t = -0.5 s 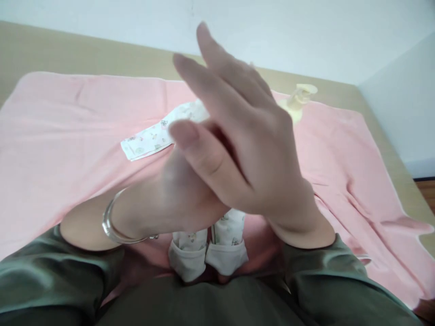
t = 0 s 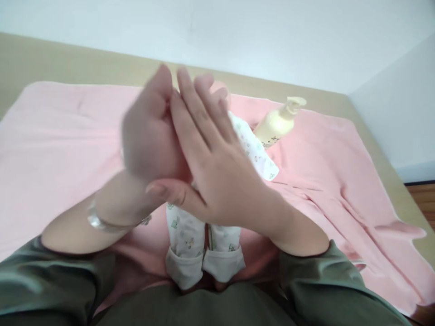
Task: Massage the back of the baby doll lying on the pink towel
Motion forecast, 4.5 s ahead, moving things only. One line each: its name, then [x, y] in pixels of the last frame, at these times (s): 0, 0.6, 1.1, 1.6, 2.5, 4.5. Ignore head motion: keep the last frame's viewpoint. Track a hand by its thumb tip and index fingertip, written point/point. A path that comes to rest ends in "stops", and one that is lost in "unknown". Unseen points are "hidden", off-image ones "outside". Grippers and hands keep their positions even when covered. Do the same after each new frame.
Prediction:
left hand: [170, 87]/[202, 99] [211, 120]/[213, 125] [193, 126]/[202, 115] [194, 126]/[203, 115] [193, 124]/[203, 115] [200, 121]/[206, 112]
right hand: [143, 176]/[165, 88] [199, 128]/[190, 112] [206, 136]/[206, 115] [207, 133]/[207, 114] [203, 138]/[194, 119] [210, 135]/[212, 117]

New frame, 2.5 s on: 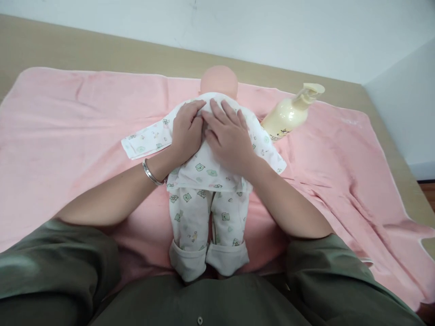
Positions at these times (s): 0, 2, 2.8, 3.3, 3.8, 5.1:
left hand: [198, 116]/[208, 106] [205, 112]/[211, 102] [209, 115]/[208, 102] [208, 115]/[209, 103] [208, 115]/[210, 103] [212, 120]/[213, 104]
right hand: [208, 130]/[199, 110] [216, 128]/[218, 108] [217, 123]/[219, 99] [217, 122]/[218, 99] [215, 122]/[218, 99] [221, 118]/[227, 101]

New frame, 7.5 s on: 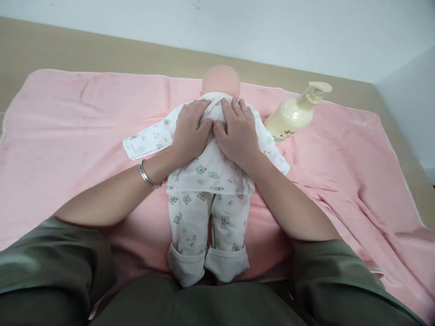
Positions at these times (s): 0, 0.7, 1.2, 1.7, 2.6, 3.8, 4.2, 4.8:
right hand: [217, 122]/[223, 100] [219, 120]/[223, 98] [218, 128]/[223, 108] [219, 125]/[223, 106] [217, 132]/[221, 110] [223, 118]/[218, 93] [222, 117]/[218, 92] [218, 121]/[215, 99]

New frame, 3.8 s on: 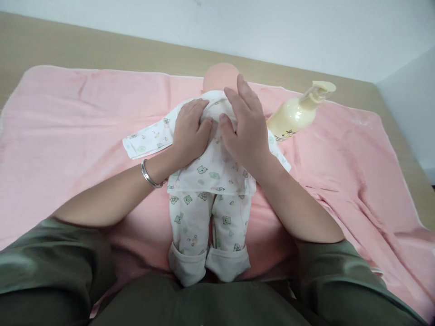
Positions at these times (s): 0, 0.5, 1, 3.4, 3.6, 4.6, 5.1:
left hand: [209, 118]/[214, 104] [210, 117]/[212, 103] [213, 115]/[211, 103] [145, 41]/[221, 18] [130, 48]/outside [175, 67]/[215, 62] unknown
right hand: [225, 117]/[219, 91] [223, 116]/[219, 91] [220, 121]/[217, 98] [304, 68]/[293, 91] [294, 78]/[294, 82] [36, 217]/[48, 40] unknown

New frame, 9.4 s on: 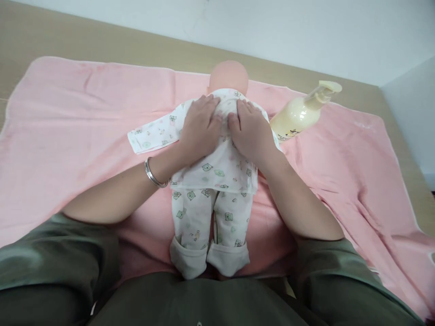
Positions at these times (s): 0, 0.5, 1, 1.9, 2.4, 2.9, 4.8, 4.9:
right hand: [231, 115]/[236, 101] [230, 114]/[235, 96] [228, 114]/[233, 97] [229, 116]/[234, 96] [227, 124]/[233, 106] [228, 120]/[234, 100] [226, 114]/[231, 98] [230, 110]/[234, 92]

